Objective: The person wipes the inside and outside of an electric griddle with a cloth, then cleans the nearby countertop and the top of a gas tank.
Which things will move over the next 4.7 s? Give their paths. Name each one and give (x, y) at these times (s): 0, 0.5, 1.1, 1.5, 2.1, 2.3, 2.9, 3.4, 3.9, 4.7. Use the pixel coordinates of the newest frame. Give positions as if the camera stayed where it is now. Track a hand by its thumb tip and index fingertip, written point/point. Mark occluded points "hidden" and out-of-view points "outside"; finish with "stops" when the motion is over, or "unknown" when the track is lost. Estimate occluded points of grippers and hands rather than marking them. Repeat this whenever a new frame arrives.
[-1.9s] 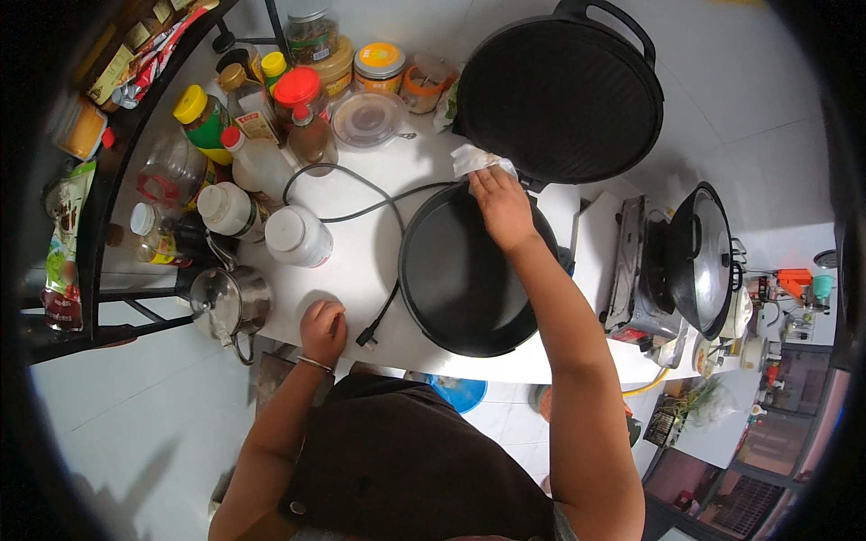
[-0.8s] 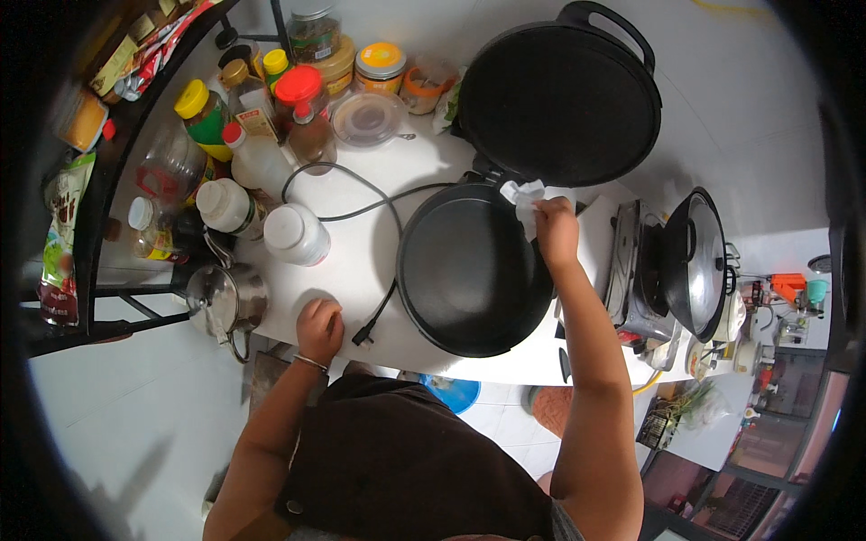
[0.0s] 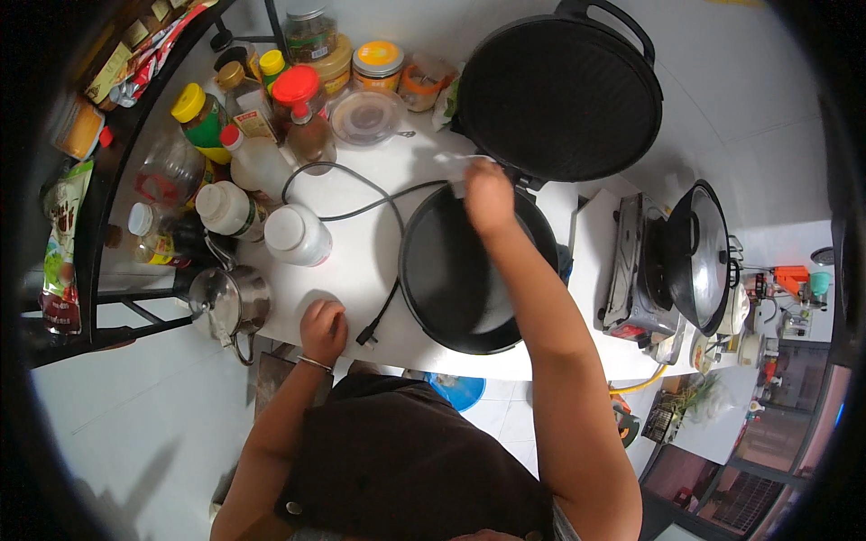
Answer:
white wiping cloth: (460, 169) (531, 187) (527, 183) (525, 182) (518, 172) (514, 167) (496, 162) (478, 148) (451, 110) (499, 52)
right hand: (470, 181)/(470, 181) (552, 206)/(549, 199) (533, 184)/(541, 191) (537, 183)/(546, 188) (524, 179)/(524, 171) (502, 171)/(501, 164) (500, 175)/(502, 161) (479, 159)/(483, 146) (466, 114)/(469, 108) (520, 34)/(524, 36)

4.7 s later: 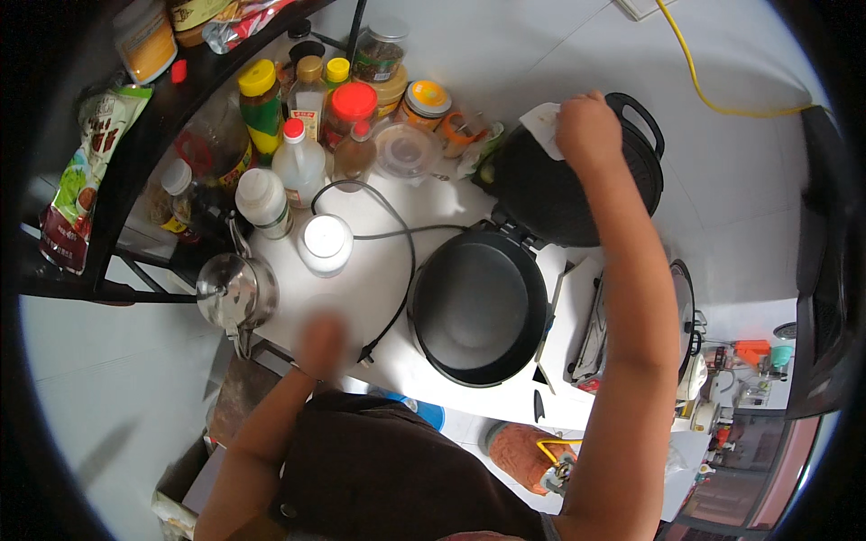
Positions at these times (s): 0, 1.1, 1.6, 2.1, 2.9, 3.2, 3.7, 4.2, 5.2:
white wiping cloth: (543, 127) (628, 136) (634, 151) (669, 232) (674, 236) (639, 269) (645, 286) (638, 282) (627, 268)
black electric griddle lid: (574, 176) (574, 176) (574, 176) (575, 187) (575, 215) (583, 224) (572, 224) (575, 226) (574, 238)
left hand: (340, 335)/(340, 326) (360, 348)/(367, 344) (619, 81)/(588, 78) (611, 102)/(609, 102) (608, 148)/(612, 146) (630, 169)/(646, 169) (629, 192)/(636, 181) (633, 192)/(638, 183) (636, 228)/(632, 221)
right hand: (565, 117)/(566, 119) (650, 156)/(647, 152) (654, 172)/(649, 161) (688, 247)/(691, 230) (673, 250)/(675, 242) (641, 279)/(654, 269) (684, 282)/(689, 274) (635, 296)/(646, 281) (625, 289)/(636, 281)

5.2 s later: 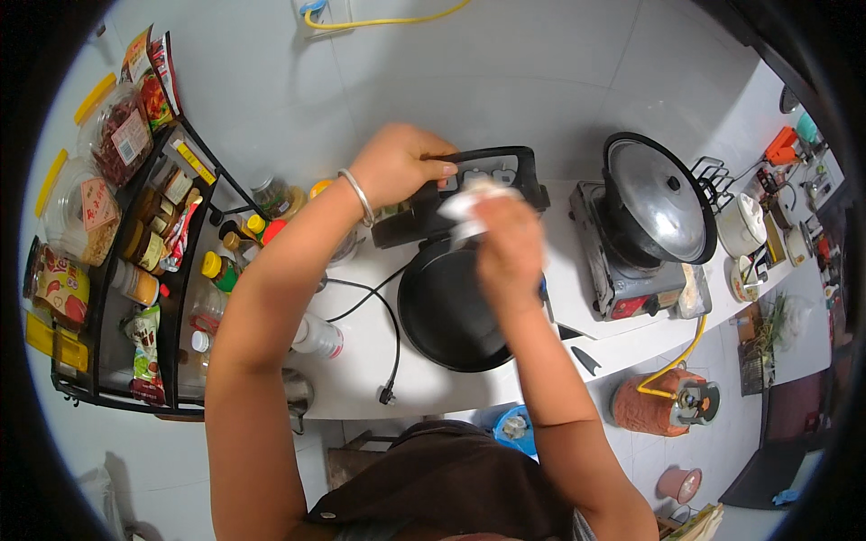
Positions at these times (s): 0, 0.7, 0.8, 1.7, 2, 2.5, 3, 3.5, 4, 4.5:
white wiping cloth: (468, 206) (416, 201) (458, 182) (388, 205) (543, 172) (512, 159) (479, 106) (453, 110) (403, 176) (540, 180)
black electric griddle lid: (457, 211) (460, 200) (450, 200) (460, 194) (458, 199) (446, 200) (451, 194) (449, 195) (462, 193) (450, 202)
left hand: (452, 170)/(455, 166) (454, 148)/(451, 149) (455, 145)/(449, 148) (457, 136)/(450, 144) (454, 144)/(447, 150) (431, 138)/(429, 142) (432, 132)/(433, 133) (433, 133)/(436, 138) (450, 117)/(452, 138) (459, 151)/(458, 150)
right hand: (492, 220)/(480, 208) (436, 235)/(418, 211) (478, 211)/(463, 186) (404, 243)/(397, 220) (549, 191)/(541, 167) (524, 178)/(515, 155) (489, 141)/(481, 112) (468, 137)/(459, 119) (411, 210)/(406, 186) (544, 202)/(543, 182)

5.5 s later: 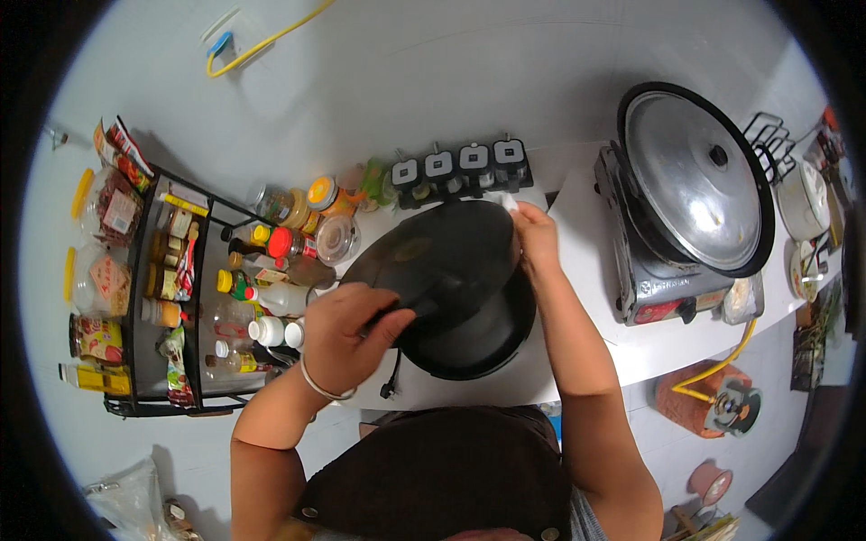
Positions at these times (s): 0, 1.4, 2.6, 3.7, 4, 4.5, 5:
white wiping cloth: (510, 204) (440, 268) (419, 222) (433, 241) (415, 274) (405, 318) (381, 296)
black electric griddle lid: (440, 260) (442, 300) stops
left hand: (407, 316)/(395, 305) (485, 405)/(494, 384) (488, 407)/(488, 400) (495, 412)/(484, 408) (498, 410)/(488, 409) (484, 412)/(478, 411) (481, 411)/(487, 393)
right hand: (507, 211)/(505, 205) (455, 270)/(446, 263) (414, 216)/(413, 215) (429, 234)/(427, 235) (415, 276)/(418, 273) (410, 315)/(411, 318) (401, 306)/(383, 304)

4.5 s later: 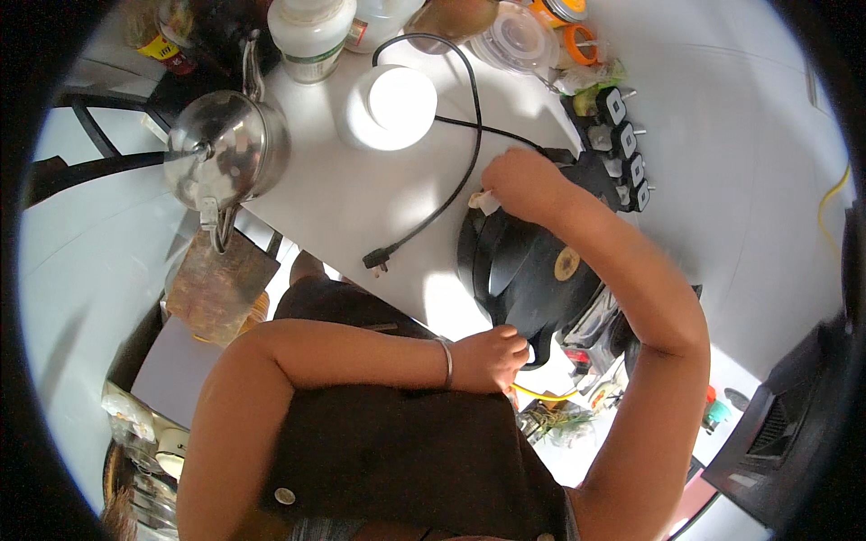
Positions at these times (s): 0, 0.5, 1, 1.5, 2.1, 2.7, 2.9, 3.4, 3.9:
white wiping cloth: (484, 202) (536, 187) (525, 207) (488, 317) (585, 256) (601, 211) (551, 306) (545, 347) (508, 349)
left hand: (507, 375)/(500, 370) (498, 370)/(511, 356) (494, 363)/(507, 354) (491, 360)/(499, 358) (492, 354)/(497, 356) (490, 354)/(493, 355) (492, 352)/(492, 354) (485, 334)/(512, 331) (475, 333)/(502, 329)
right hand: (500, 211)/(492, 211) (542, 224)/(528, 198) (536, 242)/(529, 221) (504, 323)/(499, 317) (577, 273)/(579, 269) (592, 223)/(596, 217) (552, 313)/(559, 308) (536, 356)/(549, 346) (491, 365)/(512, 353)

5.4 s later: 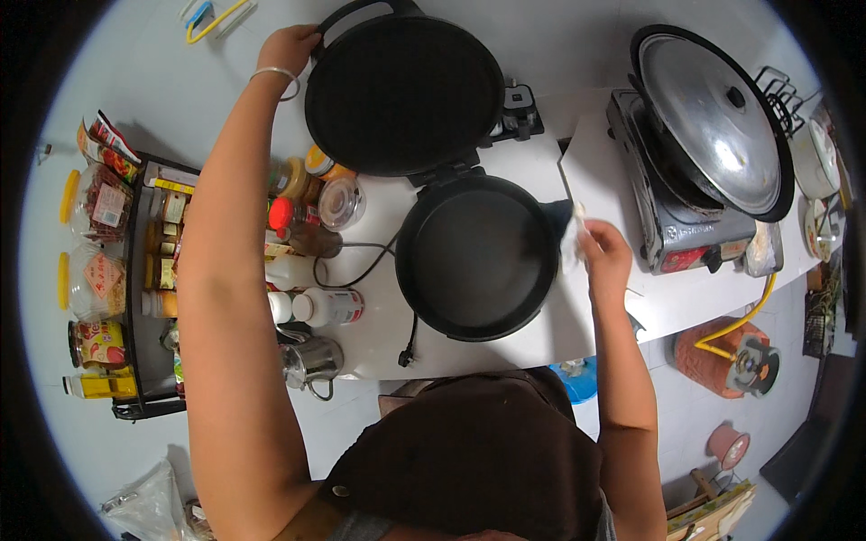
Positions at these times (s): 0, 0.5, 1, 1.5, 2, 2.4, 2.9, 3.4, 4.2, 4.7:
white wiping cloth: (575, 233) (501, 176) (464, 177) (434, 186) (437, 177) (422, 178) (340, 171) (320, 98) (351, 148) (320, 112)
black electric griddle lid: (403, 96) (417, 95) (431, 93) (439, 90) (444, 88) (446, 87) (444, 86) (454, 81) stops
left hand: (316, 35)/(317, 30) (325, 38)/(320, 45) (328, 31)/(324, 35) (332, 28)/(328, 32) (334, 25)/(328, 29) (332, 22)/(329, 28) (328, 24)/(327, 31) (336, 24)/(339, 25) (342, 20)/(342, 22) (337, 26)/(339, 20)
right hand: (582, 237)/(582, 228) (510, 171)/(514, 166) (469, 171)/(470, 165) (443, 183)/(439, 176) (446, 168)/(453, 167) (426, 179)/(429, 173) (347, 165)/(351, 161) (323, 140)/(322, 136) (358, 183)/(358, 177) (330, 156)/(327, 149)

